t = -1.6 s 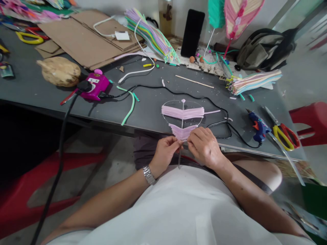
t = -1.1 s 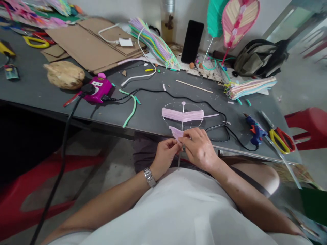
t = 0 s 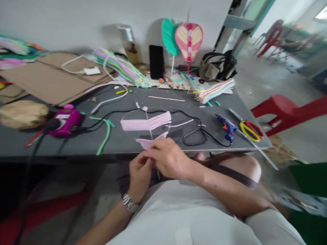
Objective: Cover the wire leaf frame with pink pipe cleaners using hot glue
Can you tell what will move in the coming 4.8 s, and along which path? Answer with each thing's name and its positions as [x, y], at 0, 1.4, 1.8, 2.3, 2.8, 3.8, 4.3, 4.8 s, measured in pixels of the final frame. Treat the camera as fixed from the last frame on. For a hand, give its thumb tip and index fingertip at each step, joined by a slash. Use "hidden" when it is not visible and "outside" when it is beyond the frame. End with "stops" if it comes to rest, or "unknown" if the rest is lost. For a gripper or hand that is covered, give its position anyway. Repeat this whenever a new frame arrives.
wire leaf frame with pink pipe cleaners: [149, 130] [142, 130] [146, 130] [153, 133] [158, 137] [164, 135] [170, 136] [175, 136]
single pink pipe cleaner: [181, 124] [181, 124] [173, 126] [150, 136] [148, 144] [151, 150] [175, 151] [172, 152]
left hand: [158, 155]/[156, 158] [157, 154]/[154, 153] [158, 152]/[155, 150] [163, 156]/[161, 157] [166, 159]/[161, 158] [160, 144]/[162, 144] [167, 146]/[167, 144] [171, 149]/[171, 145]
right hand: [155, 156]/[146, 156] [192, 116]/[191, 117] [183, 123]/[181, 125] [173, 133]/[170, 135] [162, 138]/[159, 143] [169, 145]/[164, 148] [190, 147]/[188, 149] [193, 146]/[188, 150]

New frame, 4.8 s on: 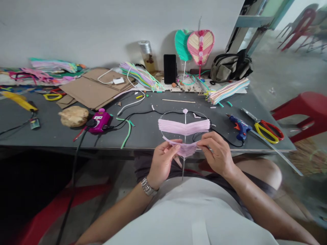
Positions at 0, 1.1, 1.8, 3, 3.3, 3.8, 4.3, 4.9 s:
wire leaf frame with pink pipe cleaners: [185, 134] [183, 133] [182, 134] [185, 134] [186, 134] [187, 134] [187, 134] [188, 124]
single pink pipe cleaner: [181, 144] [184, 145] [180, 144] [182, 144] [180, 143] [181, 143] [181, 142] [189, 127]
left hand: [182, 145]/[181, 142] [186, 144]/[180, 143] [184, 144]/[180, 144] [188, 144]/[181, 144] [181, 140]/[180, 143] [181, 139]/[181, 144] [181, 139]/[182, 144] [186, 129]/[184, 127]
right hand: [202, 144]/[197, 147] [203, 151]/[204, 147] [203, 144]/[201, 146] [195, 151]/[189, 151] [192, 145]/[184, 148] [195, 143]/[189, 149] [193, 145]/[189, 151] [196, 130]/[192, 131]

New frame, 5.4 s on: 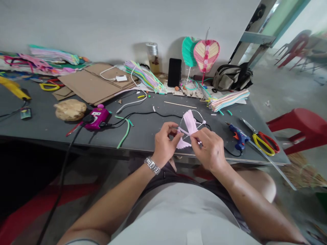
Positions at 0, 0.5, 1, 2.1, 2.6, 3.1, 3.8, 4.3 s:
wire leaf frame with pink pipe cleaners: [190, 131] [192, 132] [196, 135] [206, 170] [199, 172] [189, 176] [189, 157] [199, 160]
single pink pipe cleaner: [187, 134] [184, 138] [187, 144] [173, 149] [168, 149] [165, 148] [162, 145] [166, 147]
left hand: [182, 134]/[177, 128] [182, 133]/[180, 130] [185, 135]/[185, 133] [199, 152]/[197, 153] [191, 153]/[190, 153] [188, 155]/[187, 156] [185, 144]/[183, 144] [191, 144]/[191, 144]
right hand: [195, 136]/[193, 143] [190, 142]/[189, 149] [190, 144]/[187, 141] [193, 144]/[183, 142] [192, 140]/[198, 143] [185, 152]/[180, 149] [191, 142]/[188, 145] [190, 148]/[187, 148]

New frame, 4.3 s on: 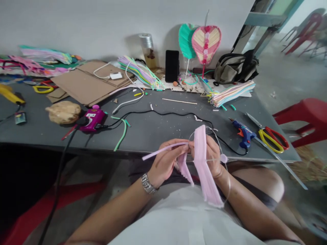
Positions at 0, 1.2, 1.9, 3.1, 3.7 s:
wire leaf frame with pink pipe cleaners: [200, 162] [183, 147] [169, 142] [169, 142] [168, 145]
single pink pipe cleaner: [165, 148] [154, 143] [155, 139] [164, 146] [161, 140]
blue hot glue gun: [244, 134] [244, 134] [253, 141] [198, 156] [197, 157]
left hand: [191, 146]/[191, 144] [181, 139]/[177, 138] [182, 139]/[180, 138] [185, 136]/[182, 137] [179, 134]/[179, 138]
right hand: [190, 148]/[187, 149] [249, 139]/[252, 147] [237, 148]/[236, 142] [199, 163]/[200, 160] [198, 164]/[198, 158]

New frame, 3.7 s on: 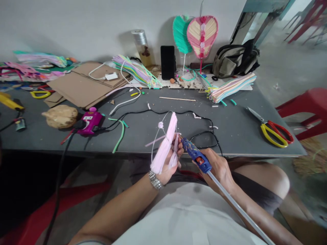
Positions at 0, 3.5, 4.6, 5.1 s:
blue hot glue gun: [197, 155] [193, 153] [252, 135] [244, 135]
right hand: [197, 162]/[197, 157] [196, 158]/[196, 159] [236, 137]/[235, 145] [245, 141]/[248, 139]

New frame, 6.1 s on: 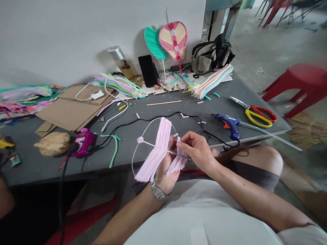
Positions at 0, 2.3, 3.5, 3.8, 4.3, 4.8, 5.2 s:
wire leaf frame with pink pipe cleaners: [160, 150] [166, 152] [168, 157] [168, 157] [167, 159] [165, 159] [169, 161]
single pink pipe cleaner: [174, 142] [178, 148] stops
right hand: [176, 144]/[183, 146] [183, 145]/[185, 141] [182, 148]/[185, 143] stops

